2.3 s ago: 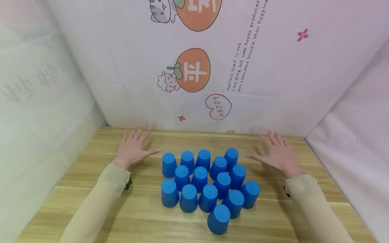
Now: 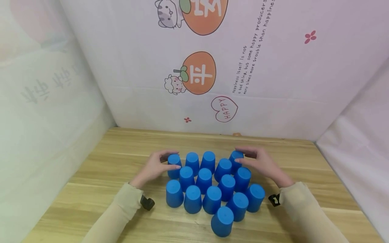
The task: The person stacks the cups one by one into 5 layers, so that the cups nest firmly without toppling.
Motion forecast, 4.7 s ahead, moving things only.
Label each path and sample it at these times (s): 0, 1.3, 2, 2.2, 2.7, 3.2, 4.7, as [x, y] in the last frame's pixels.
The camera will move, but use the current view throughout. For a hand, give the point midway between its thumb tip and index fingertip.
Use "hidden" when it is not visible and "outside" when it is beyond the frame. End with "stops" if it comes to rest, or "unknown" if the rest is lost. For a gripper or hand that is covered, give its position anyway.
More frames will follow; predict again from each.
blue plastic cup: [174, 165] [174, 149] [174, 138] stops
blue plastic cup: [236, 160] [236, 160] [236, 160] [236, 160] [236, 160] [237, 160] [208, 131]
left hand: [183, 159] [179, 147] [179, 137] [179, 136] [177, 128] [194, 151] [198, 158]
right hand: [240, 154] [240, 155] [240, 155] [240, 155] [240, 155] [240, 156] [211, 124]

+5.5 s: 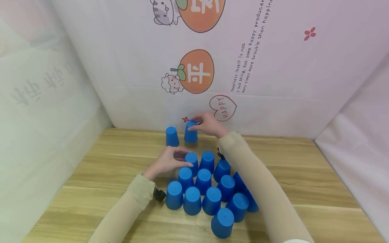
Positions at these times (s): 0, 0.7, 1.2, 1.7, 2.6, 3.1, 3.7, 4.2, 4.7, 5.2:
blue plastic cup: [191, 132] [188, 137] stops
blue plastic cup: [191, 162] [191, 162] [191, 162] [191, 162] [192, 163] [192, 163] [197, 137] [203, 136] [201, 139] [201, 139]
left hand: [196, 158] [196, 159] [196, 158] [196, 158] [196, 158] [196, 157] [201, 132] [207, 130] stops
right hand: [193, 124] [189, 131] [189, 130] [194, 124] [212, 154] stops

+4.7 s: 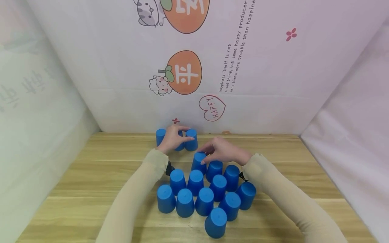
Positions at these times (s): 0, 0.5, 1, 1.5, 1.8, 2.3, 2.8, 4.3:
blue plastic cup: [199, 161] [199, 161] [199, 161] [199, 161] [199, 161] [199, 162] [205, 150] [204, 139]
left hand: [196, 133] [196, 133] [192, 130] [188, 152] [185, 170] [183, 174] stops
right hand: [202, 158] [203, 158] [203, 158] [202, 158] [202, 158] [203, 157] [211, 143] [210, 129]

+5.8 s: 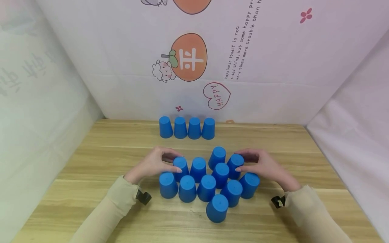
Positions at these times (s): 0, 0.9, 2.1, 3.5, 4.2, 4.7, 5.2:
blue plastic cup: [235, 165] [233, 149] [223, 130] stops
blue plastic cup: [181, 168] [181, 168] [181, 168] [181, 168] [181, 169] [181, 169] [179, 150]
left hand: [186, 164] [186, 163] [185, 163] [185, 163] [185, 164] [185, 163] [182, 143]
right hand: [240, 161] [239, 143] [228, 123] [230, 133] [220, 153] stops

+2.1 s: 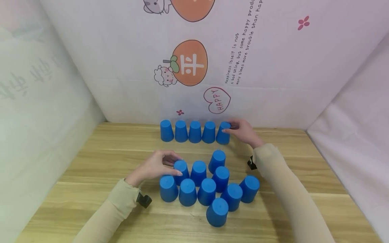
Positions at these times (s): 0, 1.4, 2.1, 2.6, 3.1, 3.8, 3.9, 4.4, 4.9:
blue plastic cup: [181, 171] [181, 171] [181, 172] [182, 172] [180, 153] [174, 116] stops
left hand: [185, 166] [185, 166] [185, 166] [186, 166] [183, 146] [178, 108] [178, 108] [177, 106] [176, 105]
right hand: [228, 126] [230, 136] [220, 156] stops

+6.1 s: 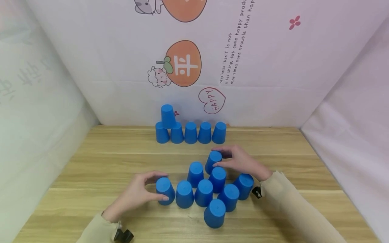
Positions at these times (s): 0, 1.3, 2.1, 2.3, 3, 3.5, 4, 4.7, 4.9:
blue plastic cup: [213, 161] [222, 114] [215, 116] stops
right hand: [217, 157] [230, 109] [219, 109] [219, 109] [228, 107] [234, 128] [240, 159] [244, 178] [245, 179]

